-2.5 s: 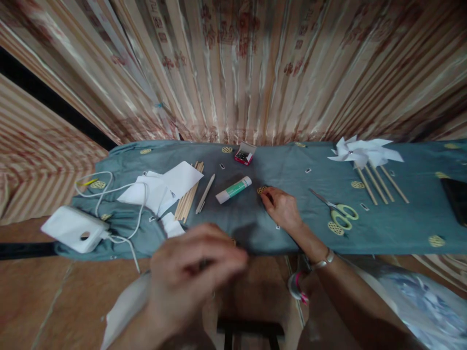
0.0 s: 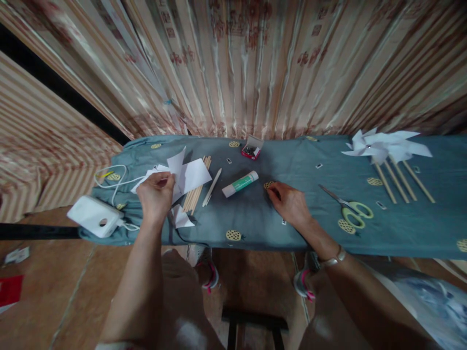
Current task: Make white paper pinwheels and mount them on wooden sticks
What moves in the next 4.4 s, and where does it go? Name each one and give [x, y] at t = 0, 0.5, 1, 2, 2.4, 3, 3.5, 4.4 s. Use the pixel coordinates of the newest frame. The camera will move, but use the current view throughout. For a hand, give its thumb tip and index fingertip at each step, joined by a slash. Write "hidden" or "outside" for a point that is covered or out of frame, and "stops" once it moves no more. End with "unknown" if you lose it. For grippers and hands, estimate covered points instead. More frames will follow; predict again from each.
white paper square: hidden [159, 164] [137, 158] [279, 219] [279, 219] [280, 216] [282, 216] [277, 213]
right hand: [271, 190]/[268, 193] [271, 192]/[267, 192] [271, 192]/[267, 193] [276, 195]/[277, 181] [273, 192]/[276, 178] [306, 206]/[307, 189] [309, 219]/[294, 206] [289, 217]/[285, 218]

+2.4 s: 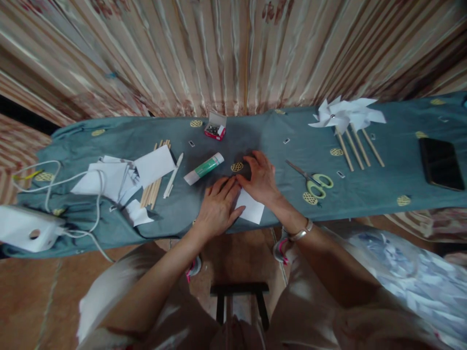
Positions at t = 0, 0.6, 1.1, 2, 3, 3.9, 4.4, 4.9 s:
white paper square: [247, 202] [248, 199] [248, 199] [242, 197] [239, 196] [239, 192] [240, 192] [244, 191]
left hand: [244, 207]/[240, 186] [242, 207]/[240, 188] [246, 223]/[247, 205] [236, 211]/[239, 203] [230, 205]/[229, 191] [248, 227]/[250, 200] stops
right hand: [241, 176]/[243, 160] [272, 185]/[274, 168] [273, 198]/[260, 188] [254, 200]/[251, 200] [246, 189]/[246, 192] [248, 187]/[246, 192] [248, 186]/[247, 192] [246, 192]/[245, 181]

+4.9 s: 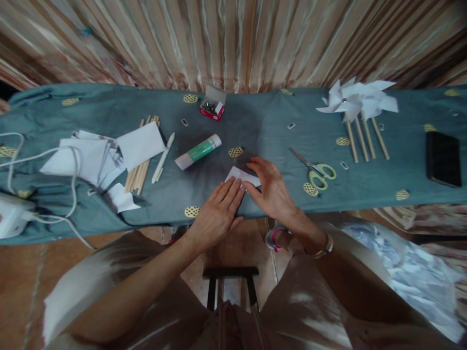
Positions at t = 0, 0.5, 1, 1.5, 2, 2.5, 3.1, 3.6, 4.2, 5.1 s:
white paper square: [242, 179] [241, 181] [238, 183] [239, 184] [251, 177] [253, 176] [248, 188] [247, 185] [249, 183] [244, 186]
left hand: [244, 217]/[245, 189] [231, 214]/[232, 196] [218, 209]/[218, 203] [231, 197]/[239, 175] [252, 190]/[255, 188] [238, 189]/[239, 190] [236, 200]/[241, 195] [235, 195]/[235, 198] [241, 204]/[255, 190] [250, 223]/[255, 196]
right hand: [244, 180]/[243, 168] [267, 182]/[267, 166] [263, 183]/[258, 174] [257, 191]/[254, 193] [262, 190]/[257, 194] [279, 186]/[263, 181] [264, 196]/[253, 195] [261, 189]/[259, 193] [258, 184]/[256, 183] [257, 185]/[256, 179]

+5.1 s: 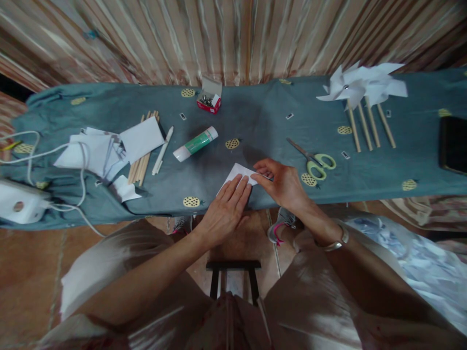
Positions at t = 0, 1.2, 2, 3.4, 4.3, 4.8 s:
white paper square: [240, 177] [242, 178] [240, 180] [232, 139] [227, 120] [221, 122]
green-handled scissors: [312, 159] [312, 159] [312, 159] [310, 161] [277, 157] [266, 179]
left hand: [246, 213]/[251, 187] [233, 215]/[239, 189] [214, 202]/[216, 186] [230, 143]/[227, 144] [227, 124]/[224, 130] [216, 127]/[217, 133]
right hand: [253, 176]/[252, 171] [264, 177]/[263, 164] [252, 181]/[251, 171] [326, 160]/[320, 159] [284, 169]/[280, 158] [261, 194]/[249, 183]

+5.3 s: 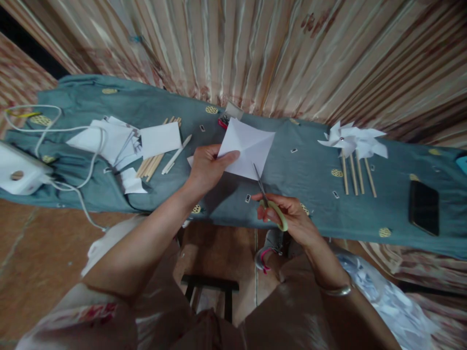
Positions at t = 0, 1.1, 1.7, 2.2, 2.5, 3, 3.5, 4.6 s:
white paper square: [246, 149] [247, 151] [247, 152] [248, 155] [251, 156] [251, 157] [250, 158] [242, 149]
green-handled scissors: [267, 200] [267, 203] [266, 202] [266, 201] [266, 201] [266, 201] [265, 201] [287, 198]
left hand: [239, 152]/[234, 157] [240, 154]/[239, 158] [240, 155]/[239, 160] [242, 159]/[240, 162] [244, 162]/[242, 164] [244, 162]/[243, 165] [245, 162]/[243, 164] [239, 153]/[235, 157]
right hand: [263, 211]/[252, 202] [262, 215]/[252, 206] [259, 218]/[253, 206] [258, 218]/[252, 205] [259, 217]/[254, 204] [257, 217]/[253, 205] [257, 216]/[254, 207] [278, 208]/[273, 200]

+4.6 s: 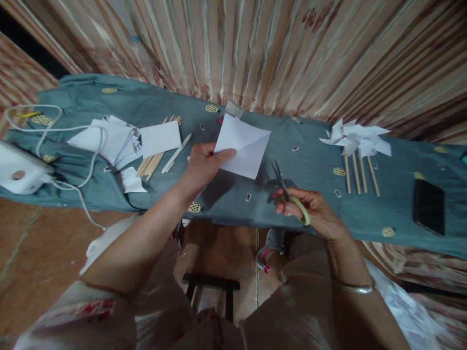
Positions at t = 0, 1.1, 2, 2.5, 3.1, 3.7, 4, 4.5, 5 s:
white paper square: [242, 147] [265, 166] [243, 145] stops
green-handled scissors: [287, 196] [293, 171] [272, 187] [255, 197] stops
left hand: [239, 152]/[235, 155] [265, 174]/[258, 164] [245, 155]/[236, 156] stops
right hand: [279, 207]/[274, 199] [273, 178]/[282, 171] [260, 191]/[258, 189] [245, 210]/[246, 206] [246, 210]/[246, 206] [244, 209]/[245, 206] [244, 209]/[245, 205] stops

